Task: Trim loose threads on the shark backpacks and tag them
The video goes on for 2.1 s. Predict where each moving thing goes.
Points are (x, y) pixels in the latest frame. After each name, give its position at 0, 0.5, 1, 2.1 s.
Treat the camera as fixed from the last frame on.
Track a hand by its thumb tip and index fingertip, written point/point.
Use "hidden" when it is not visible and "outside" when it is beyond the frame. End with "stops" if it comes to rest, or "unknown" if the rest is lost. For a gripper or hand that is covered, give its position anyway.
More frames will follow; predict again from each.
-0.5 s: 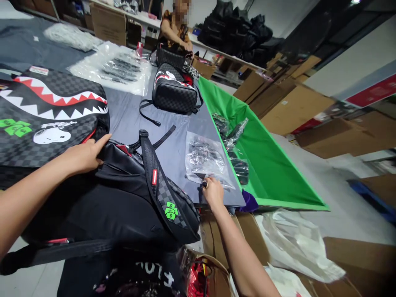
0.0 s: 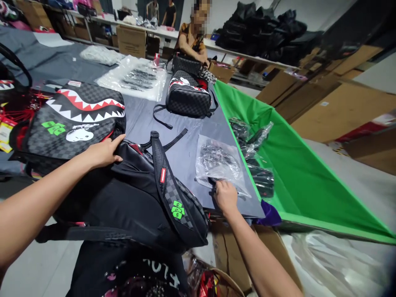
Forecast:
black checkered backpack with clover strap: (127, 196) (132, 202) (135, 210) (123, 202)
small black and purple tag card: (213, 181) (198, 177) (125, 160) hidden
small thread snips: (213, 193) (221, 182) (132, 157) hidden
left hand: (122, 156)/(124, 135) (121, 160)/(124, 135) (109, 169)/(102, 145) (108, 170)/(102, 149)
right hand: (219, 187)/(216, 185) (202, 174)/(203, 174) (130, 159)/(127, 159) (130, 162)/(129, 166)

